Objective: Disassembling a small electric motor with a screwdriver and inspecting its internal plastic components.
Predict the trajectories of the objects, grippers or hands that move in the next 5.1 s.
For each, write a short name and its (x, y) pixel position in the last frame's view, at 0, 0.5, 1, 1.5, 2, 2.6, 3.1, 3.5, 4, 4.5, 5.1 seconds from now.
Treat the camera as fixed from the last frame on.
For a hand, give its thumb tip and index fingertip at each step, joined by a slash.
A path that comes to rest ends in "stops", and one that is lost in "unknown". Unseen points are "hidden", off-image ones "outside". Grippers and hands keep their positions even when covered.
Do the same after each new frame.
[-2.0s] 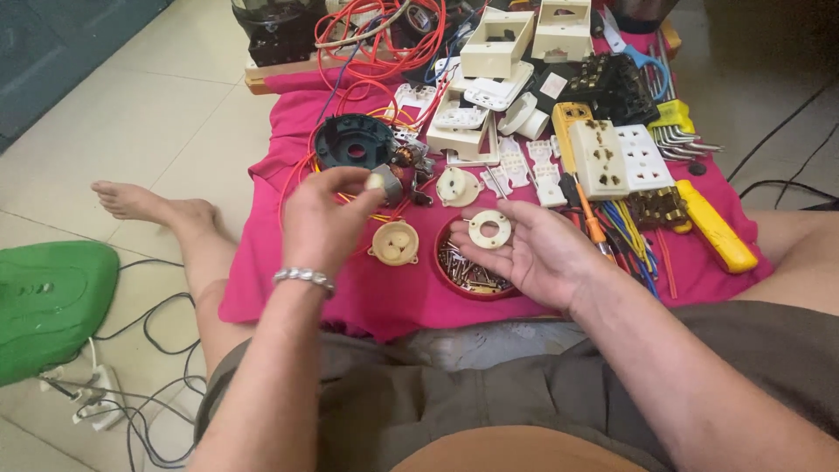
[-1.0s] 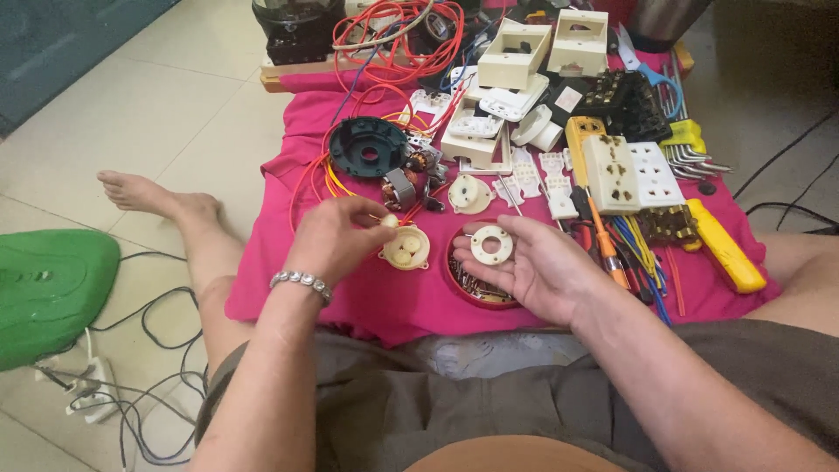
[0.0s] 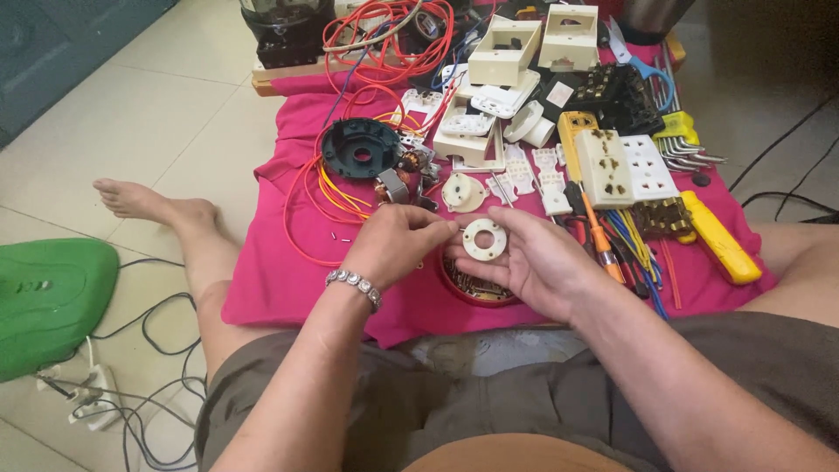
small white ring plate with holes: (484, 240) (481, 240) (493, 236) (489, 238) (488, 239) (490, 237) (389, 214) (396, 242) hidden hidden hidden
cream round gear carrier: (460, 190) (460, 190) (460, 190) (460, 190) (460, 190) (460, 190) (460, 190) (460, 190) (461, 190) (456, 178) (393, 233)
left hand: (449, 235)/(447, 235) (456, 231)/(451, 232) (384, 216)/(376, 212) (329, 232)/(325, 232) (373, 200)/(372, 193) (505, 263)/(489, 220) (396, 227)/(381, 204) (402, 258)/(389, 222) (461, 205)/(451, 162) (460, 191)/(448, 168) (401, 255)/(392, 216)
right hand: (495, 207)/(462, 218) (487, 206)/(456, 215) (501, 203)/(470, 210) (496, 205)/(465, 213) (496, 205)/(465, 216) (513, 191)/(477, 206) (515, 190)/(475, 215) (512, 193)/(473, 216) (519, 191)/(481, 213) stops

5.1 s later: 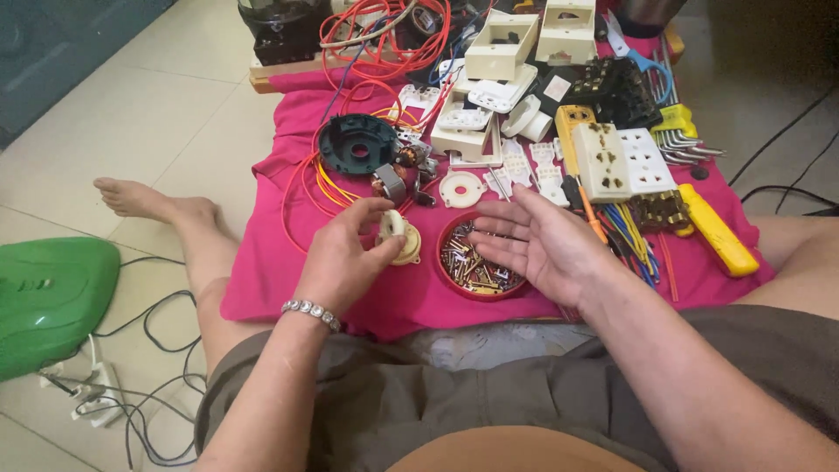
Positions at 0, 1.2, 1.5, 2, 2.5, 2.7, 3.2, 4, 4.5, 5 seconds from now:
cream cup-shaped gear housing: (402, 245) (393, 229) (366, 170) (336, 89) (353, 136) (354, 132) (358, 134) (358, 144) stops
cream round gear carrier: (392, 227) (387, 220) (361, 165) (329, 83) (349, 131) (350, 128) (354, 129) (357, 136) stops
flat white round cover with center hole: (460, 190) (460, 190) (460, 190) (460, 190) (460, 190) (460, 190) (460, 190) (456, 187) (465, 174) (316, 129)
left hand: (400, 249)/(391, 209) (407, 243)/(393, 198) (383, 181)/(351, 148) (355, 90)/(319, 68) (372, 143)/(343, 120) (373, 142)/(333, 116) (368, 133)/(332, 109) (442, 197)/(441, 190) (452, 188)/(451, 186) (288, 148)/(290, 140)
right hand: (521, 182)/(483, 204) (519, 182)/(484, 205) (518, 182)/(482, 205) (516, 182)/(482, 204) (514, 180)/(481, 202) (513, 177)/(479, 199) (511, 180)/(479, 200) (518, 178)/(489, 195) (532, 178)/(500, 193) (527, 180)/(498, 198)

